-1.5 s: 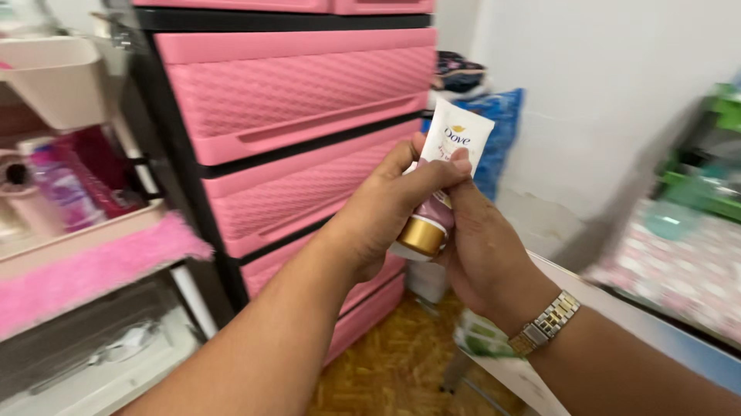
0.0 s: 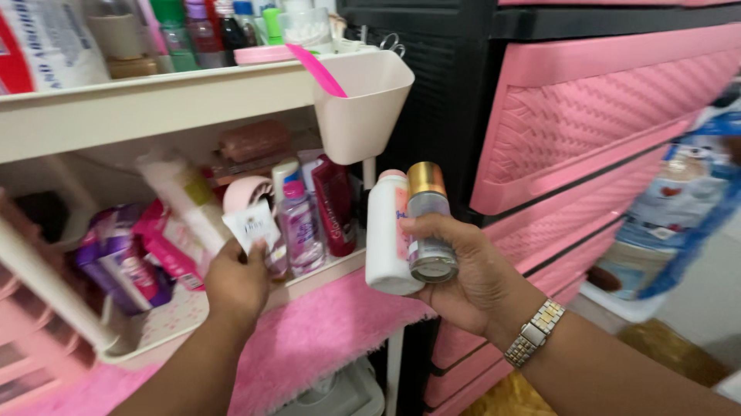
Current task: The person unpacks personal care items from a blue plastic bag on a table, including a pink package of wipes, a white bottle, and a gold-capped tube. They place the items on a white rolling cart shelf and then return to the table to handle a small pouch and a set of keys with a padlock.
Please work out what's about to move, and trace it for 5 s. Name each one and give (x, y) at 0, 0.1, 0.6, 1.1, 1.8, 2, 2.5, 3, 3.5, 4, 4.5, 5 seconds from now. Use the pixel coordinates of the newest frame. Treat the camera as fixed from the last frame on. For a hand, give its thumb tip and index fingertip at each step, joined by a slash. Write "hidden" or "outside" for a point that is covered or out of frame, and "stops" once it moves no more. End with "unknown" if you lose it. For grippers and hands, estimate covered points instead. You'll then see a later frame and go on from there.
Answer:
white and mauve Dove tube with gold cap: (257, 235) (275, 247) (284, 250) (280, 261) hidden hidden hidden hidden hidden hidden hidden hidden
white baby powder bottle with pink cap: (389, 233) (399, 232) (392, 246) (445, 253) hidden hidden hidden hidden hidden hidden outside outside
clear bottle with gold cap: (430, 222) (440, 222) (430, 234) (487, 248) hidden hidden hidden hidden hidden outside outside outside
left hand: (260, 245)/(257, 248) (274, 259)/(267, 253) (289, 268)/(264, 262) (424, 223)/(432, 258) unknown
right hand: (411, 221)/(391, 212) (423, 221)/(402, 212) (410, 234)/(394, 226) (463, 249)/(439, 234) unknown

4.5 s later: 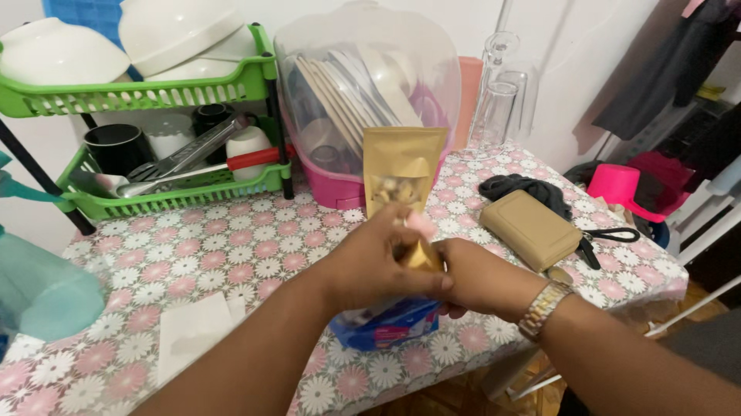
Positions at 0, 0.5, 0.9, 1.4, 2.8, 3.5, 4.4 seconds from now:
white baby powder bottle with pink cap: (419, 229) (425, 263) (419, 269) (417, 275) (441, 252) hidden (412, 201)
clear bottle with gold cap: (405, 272) (367, 311) (389, 241) (379, 271) (412, 273) (393, 275) (391, 214)
blue plastic Modess bag: (386, 325) (386, 325) (407, 301) (396, 309) (428, 301) (417, 271) (416, 223)
coin: (559, 275) (559, 275) (559, 275) (559, 275) hidden hidden (537, 278)
left hand: (449, 285)/(431, 239) (410, 309)/(396, 289) (417, 203)/(392, 210) (420, 253)/(415, 263) (427, 293)/(416, 268) (412, 246)/(401, 251) (389, 203)/(375, 188)
right hand: (425, 288)/(425, 288) (438, 271)/(424, 253) (451, 251)/(432, 231) (453, 268)/(421, 234) (454, 226)/(457, 241) (503, 244)/(525, 250) (533, 296)/(543, 285)

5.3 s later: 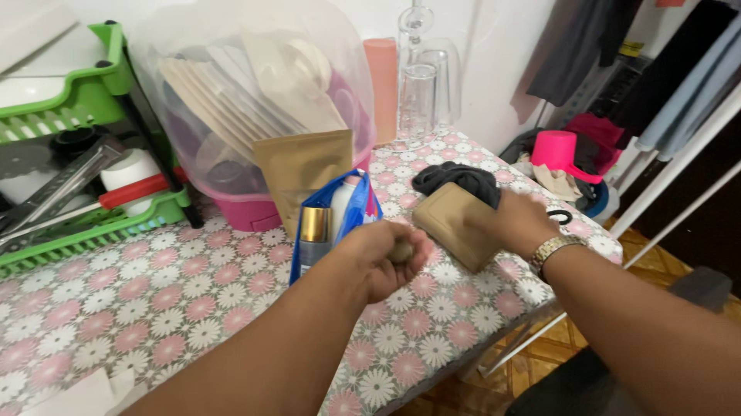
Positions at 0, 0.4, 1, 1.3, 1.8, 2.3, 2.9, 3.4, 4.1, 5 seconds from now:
tan zip wallet: (457, 224) (422, 232) (478, 234) (467, 210) (421, 311) (449, 226) (423, 283) (412, 282) (441, 312) (472, 266)
coin: (401, 251) hidden hidden hidden hidden hidden (317, 233) hidden hidden hidden
left hand: (406, 229)/(414, 235) (437, 233)/(436, 261) (460, 238)/(432, 280) (391, 191)/(390, 239) (340, 198)/(357, 203) (431, 292)/(426, 311) (323, 152)/(340, 172) (376, 234)/(382, 241) (373, 213)/(373, 234) (499, 277)/(435, 241)
right hand: (464, 218)/(489, 206) (436, 257)/(449, 227) (513, 181)/(465, 199) (510, 152)/(453, 179) (455, 230)/(359, 305) (473, 120)/(406, 152) (412, 239)/(377, 209) (441, 225)/(389, 220) (428, 250)/(392, 297) (495, 208)/(474, 242)

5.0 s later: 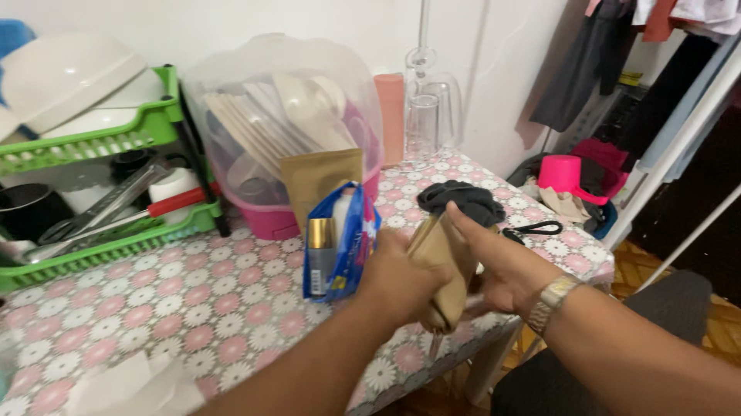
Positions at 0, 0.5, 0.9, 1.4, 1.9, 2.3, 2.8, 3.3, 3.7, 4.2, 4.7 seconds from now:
tan zip wallet: (440, 268) (400, 287) (408, 288) (430, 296) stops
brass padlock with keys and black strap: (523, 232) (494, 246) (470, 269) (483, 228) (375, 211) (79, 306) hidden hidden hidden hidden hidden
left hand: (453, 271)/(403, 244) (392, 293)/(362, 311) (397, 296)/(366, 304) (434, 226)/(414, 251) (336, 159)/(361, 178) (152, 177)/(195, 193) outside outside outside outside outside
right hand: (456, 214)/(443, 246) (450, 247)/(468, 238) (456, 258)/(473, 259) (467, 222)/(460, 220) (377, 163)/(364, 178) (190, 169)/(183, 178) outside outside outside outside outside

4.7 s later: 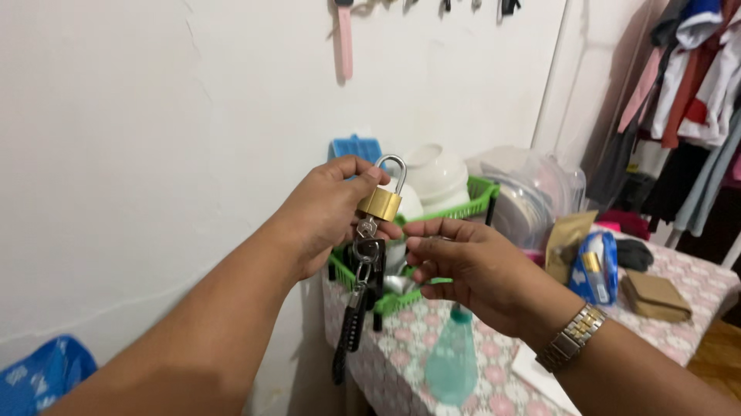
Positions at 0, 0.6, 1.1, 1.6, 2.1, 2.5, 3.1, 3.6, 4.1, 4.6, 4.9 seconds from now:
brass padlock with keys and black strap: (370, 233) (355, 93) (347, 5) (331, 6) (366, 16) (348, 25) hidden hidden hidden hidden hidden
white paper tissues: (544, 376) (544, 376) (544, 376) (544, 376) (544, 376) (544, 376) (544, 376) (544, 376) (566, 376) (530, 357) (605, 267)
left hand: (377, 168)/(388, 182) (377, 60)/(384, 74) outside outside (369, 4)/outside (488, 198)/(486, 209) outside outside (578, 356)/(516, 316) (502, 340)/(486, 319) (585, 247)/(552, 233)
right hand: (419, 240)/(406, 235) (428, 180)/(422, 180) (421, 196)/(419, 196) (427, 205)/(424, 209) (450, 207)/(444, 213) (534, 240)/(517, 250) outside outside (719, 319)/(683, 315) (601, 273)/(577, 274) (606, 260)/(571, 256)

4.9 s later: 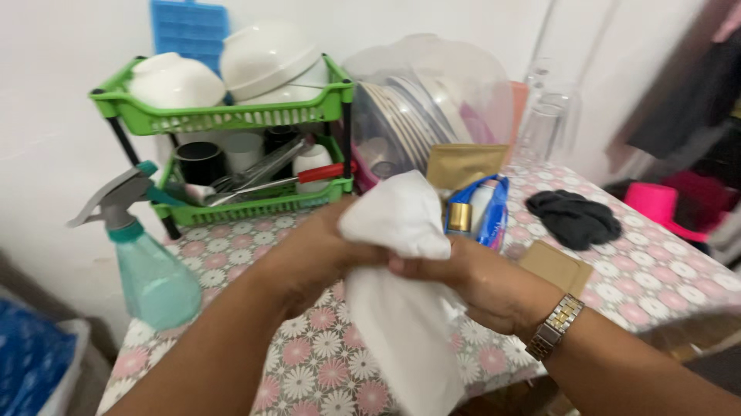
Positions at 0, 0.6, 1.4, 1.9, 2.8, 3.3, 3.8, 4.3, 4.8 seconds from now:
white baby powder bottle with pink cap: (482, 208) (482, 208) hidden hidden (447, 189) (571, 229) outside outside hidden
clear bottle with gold cap: (460, 225) (460, 225) hidden hidden (440, 216) (482, 148) (562, 218) outside hidden
blue plastic Modess bag: (480, 214) (480, 214) (480, 214) (480, 214) (459, 211) (500, 197) (606, 234) outside hidden
white paper tissues: (399, 277) (385, 275) (379, 279) (426, 253) (358, 288) (358, 288) hidden hidden hidden
teal spray bottle: (150, 268) (157, 278) (242, 257) (242, 257) (242, 257) (242, 257) (242, 257) hidden hidden
left hand: (387, 246)/(386, 214) (161, 225)/(134, 230) (306, 256)/(319, 278) (416, 237)/(424, 233) (460, 235)/(426, 211) (505, 140)/(468, 146) (599, 165)/(602, 211) outside unknown
right hand: (398, 270)/(383, 251) (395, 257)/(384, 249) (419, 242)/(407, 240) (445, 235)/(440, 245) (458, 219)/(452, 231) (526, 173)/(471, 183) (696, 219)/(581, 211) outside unknown

